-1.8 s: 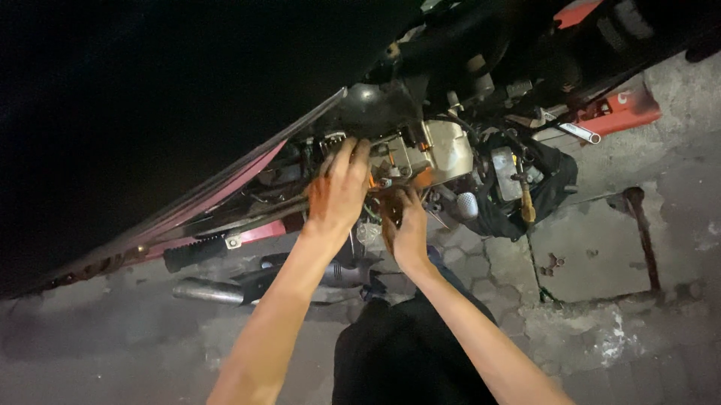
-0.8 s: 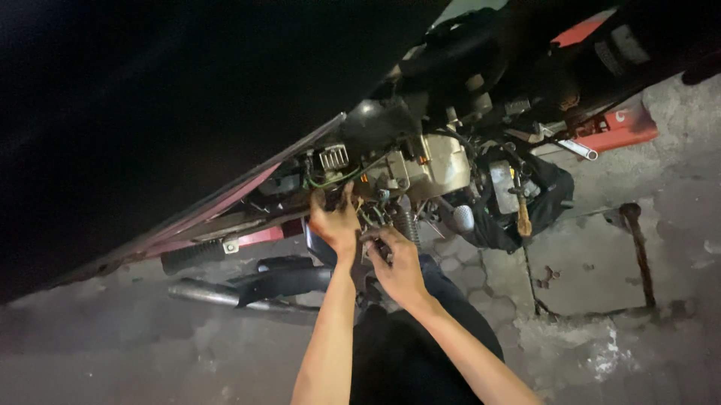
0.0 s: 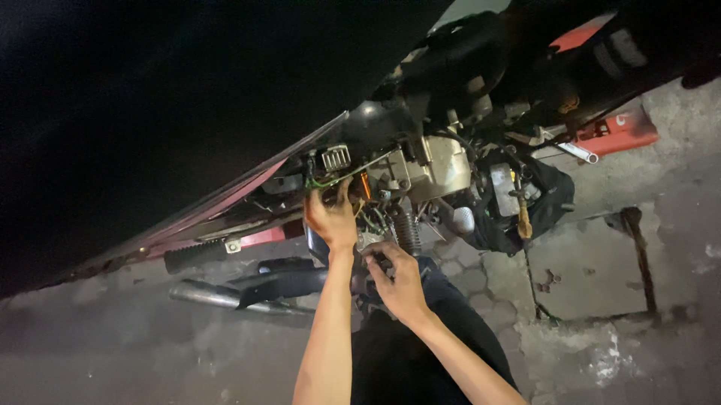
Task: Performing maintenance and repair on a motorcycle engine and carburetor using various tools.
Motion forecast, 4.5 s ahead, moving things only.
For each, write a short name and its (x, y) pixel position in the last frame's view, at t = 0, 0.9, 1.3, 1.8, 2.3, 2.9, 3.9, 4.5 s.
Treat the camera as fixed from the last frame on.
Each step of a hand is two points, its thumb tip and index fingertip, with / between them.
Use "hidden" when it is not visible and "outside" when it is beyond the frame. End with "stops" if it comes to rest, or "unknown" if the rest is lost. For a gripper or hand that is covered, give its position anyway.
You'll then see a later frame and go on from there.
silver combination wrench: hidden hidden hidden hidden hidden hidden (374, 195) (347, 283)
small dark round metal part: (382, 262) (388, 267) hidden hidden hidden hidden (336, 239) (327, 299)
left hand: (343, 179)/(324, 181) (334, 176)/(323, 182) (323, 182)/(309, 190) (334, 179)/(324, 179) (334, 200)/(317, 193) (329, 211)/(320, 200) (345, 240)/(342, 212) (341, 292)/(334, 280)
right hand: (369, 258)/(367, 250) (380, 273)/(378, 261) (366, 213)/(365, 204) (354, 168)/(340, 169) (335, 198)/(333, 194) (347, 208)/(341, 205) (369, 201)/(369, 200) (363, 266)/(362, 266)

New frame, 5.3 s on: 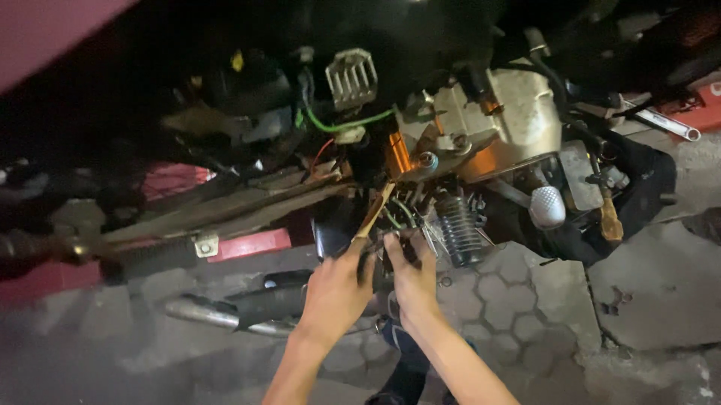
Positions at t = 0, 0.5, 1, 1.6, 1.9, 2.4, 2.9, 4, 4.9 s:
silver combination wrench: (370, 270) (362, 255) (338, 277) (343, 274) (372, 277) (440, 259) hidden hidden (424, 226)
small dark round metal part: (353, 290) (352, 269) (330, 298) (334, 299) (361, 291) (310, 237) hidden hidden (380, 288)
left hand: (373, 260)/(367, 240) (366, 267)/(355, 254) (347, 284)/(338, 284) (350, 287)/(343, 286) (368, 282)/(366, 275) (330, 225)/(329, 223) (332, 191)/(338, 187) (428, 268)/(433, 245) (399, 296)/(391, 283)
right hand: (392, 238)/(401, 233) (383, 241)/(379, 241) (347, 198)/(359, 186) (345, 216)/(353, 201) (383, 269)/(383, 264) (485, 237)/(487, 231) (474, 205)/(465, 191) (470, 260)/(468, 254) (450, 244)/(454, 223)

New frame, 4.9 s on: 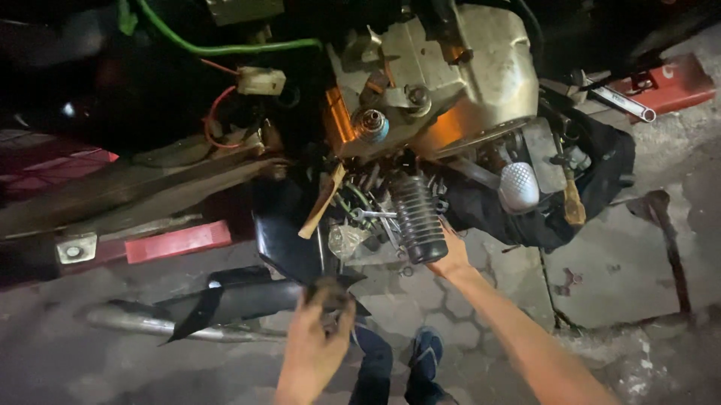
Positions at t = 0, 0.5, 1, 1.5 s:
small dark round metal part: (328, 299) (368, 330) (354, 338) (348, 297)
thin dark-handled tool: hidden hidden (454, 269) (628, 214)
left hand: (350, 309)/(341, 292) (384, 328)/(376, 317) (368, 341)/(361, 322) (364, 297)/(358, 292)
right hand: (417, 243)/(423, 220) (435, 263)/(427, 241) (450, 269)/(451, 266) (579, 210)/(607, 197)

